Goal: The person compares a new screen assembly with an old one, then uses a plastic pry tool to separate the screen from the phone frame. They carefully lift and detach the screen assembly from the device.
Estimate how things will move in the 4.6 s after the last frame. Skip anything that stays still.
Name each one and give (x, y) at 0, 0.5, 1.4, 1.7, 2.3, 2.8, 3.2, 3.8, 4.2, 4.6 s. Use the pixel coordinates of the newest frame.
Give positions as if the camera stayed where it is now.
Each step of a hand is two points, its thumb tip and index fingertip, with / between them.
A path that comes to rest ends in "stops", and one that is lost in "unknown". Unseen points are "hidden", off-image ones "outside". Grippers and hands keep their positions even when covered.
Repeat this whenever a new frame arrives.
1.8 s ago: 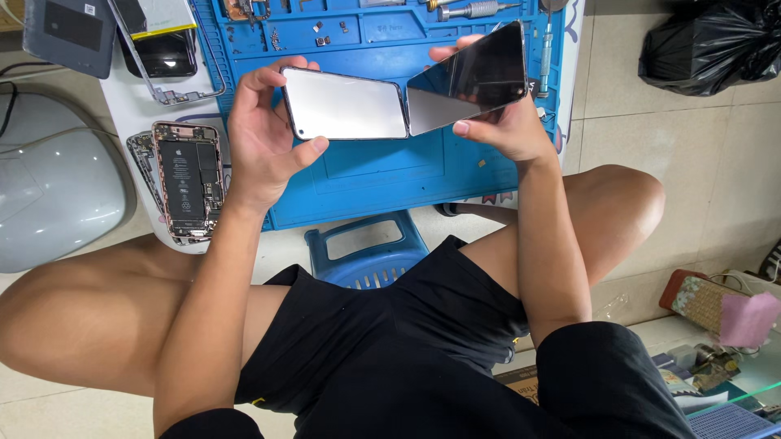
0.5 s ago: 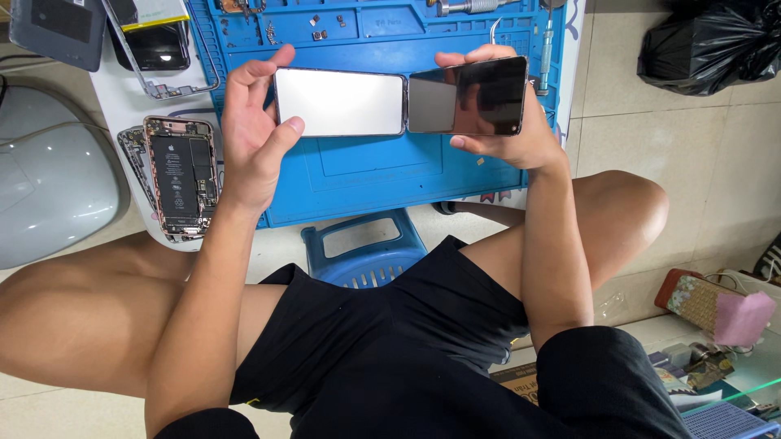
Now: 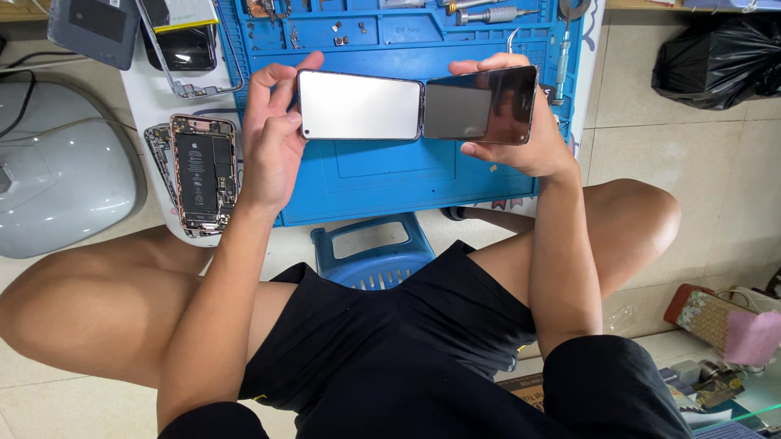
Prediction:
black glass screen panel: (480, 105) (476, 106) (473, 122) (471, 122) (470, 119) (469, 114) (472, 109) (474, 110) (477, 108) (480, 106)
left hand: (297, 119)/(290, 80) (311, 119)/(294, 84) (316, 114)/(298, 90) (315, 115)/(300, 93) (321, 116)/(299, 92) (314, 107)/(305, 86) (325, 119)/(308, 88) (369, 135)/(349, 100) (404, 150)/(416, 109) (405, 149)/(415, 109)
right hand: (466, 151)/(481, 71) (463, 152)/(477, 71) (455, 161)/(473, 86) (453, 162)/(472, 86) (453, 158)/(470, 81) (453, 155)/(470, 78) (456, 153)/(473, 74) (458, 151)/(476, 74) stops

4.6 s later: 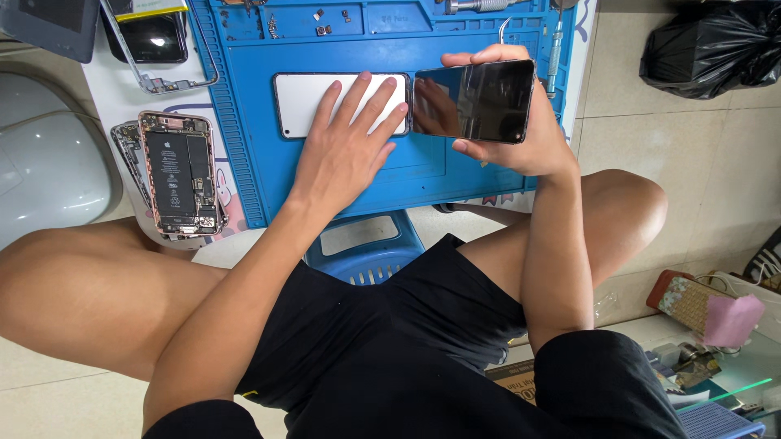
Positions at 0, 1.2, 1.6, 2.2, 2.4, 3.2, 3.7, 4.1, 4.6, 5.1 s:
black glass screen panel: (472, 101) (499, 102) (515, 104) (565, 106) (584, 106) (544, 100) (477, 103) (461, 90) (446, 86) (489, 62)
left hand: (395, 144)/(404, 102) (395, 145)/(405, 101) (395, 145)/(405, 100) (394, 145)/(404, 101) (394, 145)/(405, 100) (407, 131)/(408, 105) (396, 133)/(399, 141) (389, 141)/(385, 148) (402, 154)/(394, 161) (389, 139)/(384, 141)
right hand: (451, 147)/(473, 63) (478, 149)/(504, 61) (490, 151)/(524, 62) (532, 149)/(580, 58) (546, 150)/(603, 61) (541, 147)/(556, 55) (487, 138)/(475, 59) (474, 107)/(451, 55) (431, 104)/(465, 50) (500, 78)/(473, 36)

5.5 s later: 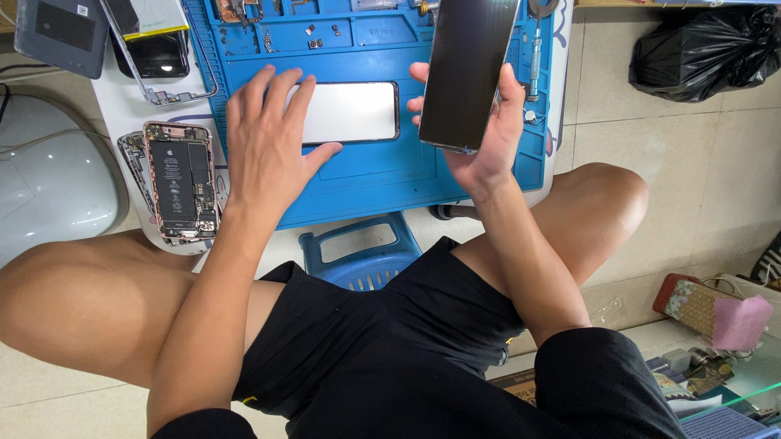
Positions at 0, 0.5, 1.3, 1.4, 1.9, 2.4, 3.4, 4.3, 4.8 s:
phone frame with white backlight: (336, 113) (340, 118) (371, 135) (372, 136) (377, 136) (379, 131) (377, 182) (367, 173) (357, 173)
black glass screen panel: (467, 63) (474, 70) (535, 81) (538, 87) (538, 85) (542, 72) (478, 82) (474, 72) (389, 104)
left hand: (339, 145)/(309, 80) (338, 154)/(315, 91) (375, 181)/(350, 113) (377, 180)/(353, 114) (381, 184)/(365, 110) (380, 180)/(361, 106) (386, 180)/(396, 155) (369, 165)/(364, 177) (362, 166)/(362, 154)
right hand: (507, 71)/(439, 50) (515, 75)/(440, 50) (573, 107)/(480, 93) (576, 115)/(480, 100) (576, 109)/(490, 74) (581, 109)/(478, 65) (520, 89)/(451, 59) (494, 74)/(447, 69) (400, 123)/(413, 111)

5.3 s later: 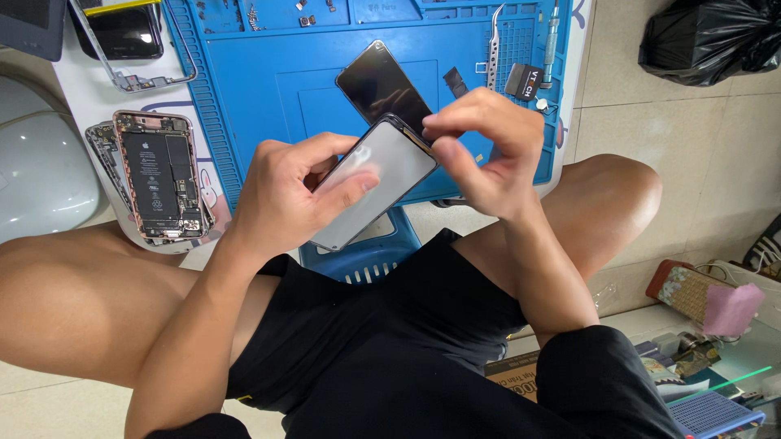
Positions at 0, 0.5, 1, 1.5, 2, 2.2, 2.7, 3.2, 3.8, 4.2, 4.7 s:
phone frame with white backlight: (367, 182) (369, 184) (371, 211) (369, 205) (372, 199) (372, 199) (376, 198) (377, 188) (360, 158) (352, 157) (355, 153)
left hand: (371, 178)/(367, 157) (376, 182)/(371, 161) (355, 196)/(383, 155) (347, 175)/(383, 155) (344, 163)/(382, 163) (346, 166)/(382, 164) (353, 173)/(384, 151) (357, 178)/(380, 148) (344, 150)/(349, 123) (342, 142)/(347, 117) (349, 142)/(349, 120)
right hand: (440, 133)/(428, 128) (422, 141)/(422, 141) (399, 135)/(393, 143) (407, 133)/(388, 143) (409, 135)/(385, 141) (409, 135)/(385, 141) (406, 126)/(388, 134) (419, 118)/(404, 115) (413, 125)/(409, 115) (405, 119)/(403, 113) (409, 116)/(412, 117)

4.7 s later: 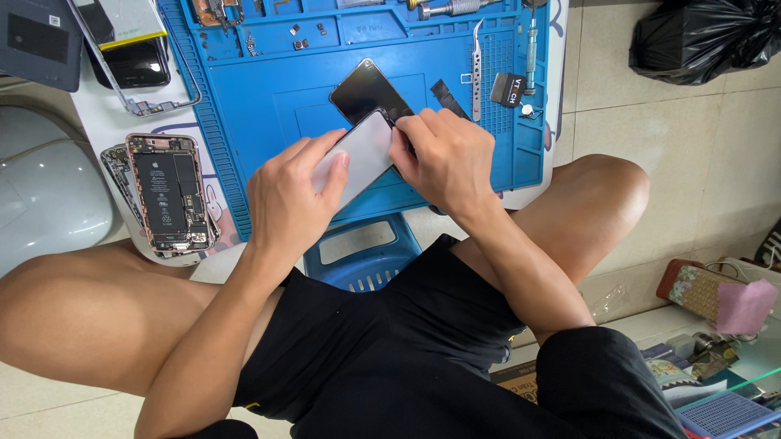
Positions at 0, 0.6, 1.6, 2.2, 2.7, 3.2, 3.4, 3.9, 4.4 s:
phone frame with white backlight: (349, 163) (354, 166) (330, 167) (301, 143) (300, 148) (345, 167) (347, 161) stops
black glass screen panel: (375, 99) (375, 99) (375, 99) (387, 117) (408, 95) (440, 80) (429, 87) (405, 102) (352, 82)
left hand: (343, 153)/(343, 133) (354, 159)/(348, 141) (321, 150)/(320, 132) (255, 130)/(278, 115) (264, 140)/(278, 123) (336, 154)/(334, 139) (351, 143)/(347, 133) (353, 115)/(356, 119) (332, 99)/(333, 103)
right hand: (399, 127)/(402, 127) (403, 129)/(411, 132) (410, 119)/(400, 124) (376, 158)/(408, 106) (405, 117)/(404, 88) (453, 84)/(437, 68) (433, 104)/(419, 82) (412, 124)/(399, 99) (401, 135)/(399, 107)

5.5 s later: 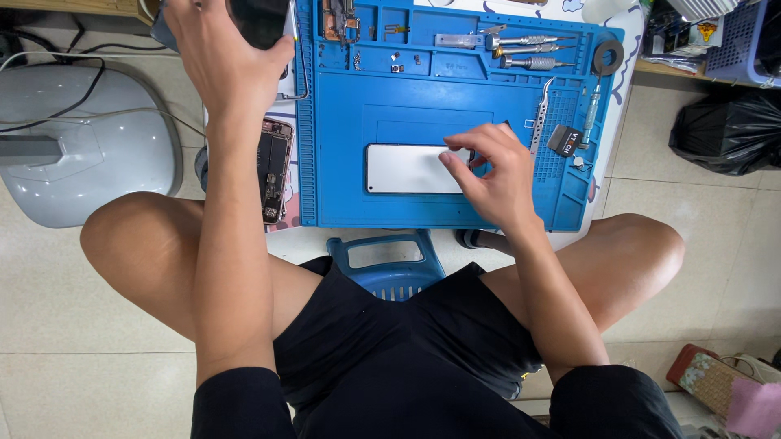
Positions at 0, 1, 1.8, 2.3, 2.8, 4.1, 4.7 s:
phone frame with white backlight: (420, 168) (431, 127) (429, 129) (429, 130) (430, 131) (437, 173) (441, 198)
black glass screen panel: (250, 15) hidden (251, 47) stops
black tape strip: (507, 123) (507, 123) (507, 123) (514, 135) (502, 139) (540, 147) (553, 186)
left hand: (289, 27)/outside (352, 59)/(318, 22) (398, 153)/(383, 85) (397, 151)/(385, 90) (400, 154)/(393, 91) (413, 171)/(420, 171) (394, 193)/(405, 211)
right hand: (443, 152)/(445, 143) (441, 170)/(468, 119) (516, 139)/(524, 139) (513, 141)/(521, 136) (507, 151)/(511, 152) (526, 184)/(506, 176) (527, 229)/(510, 215)

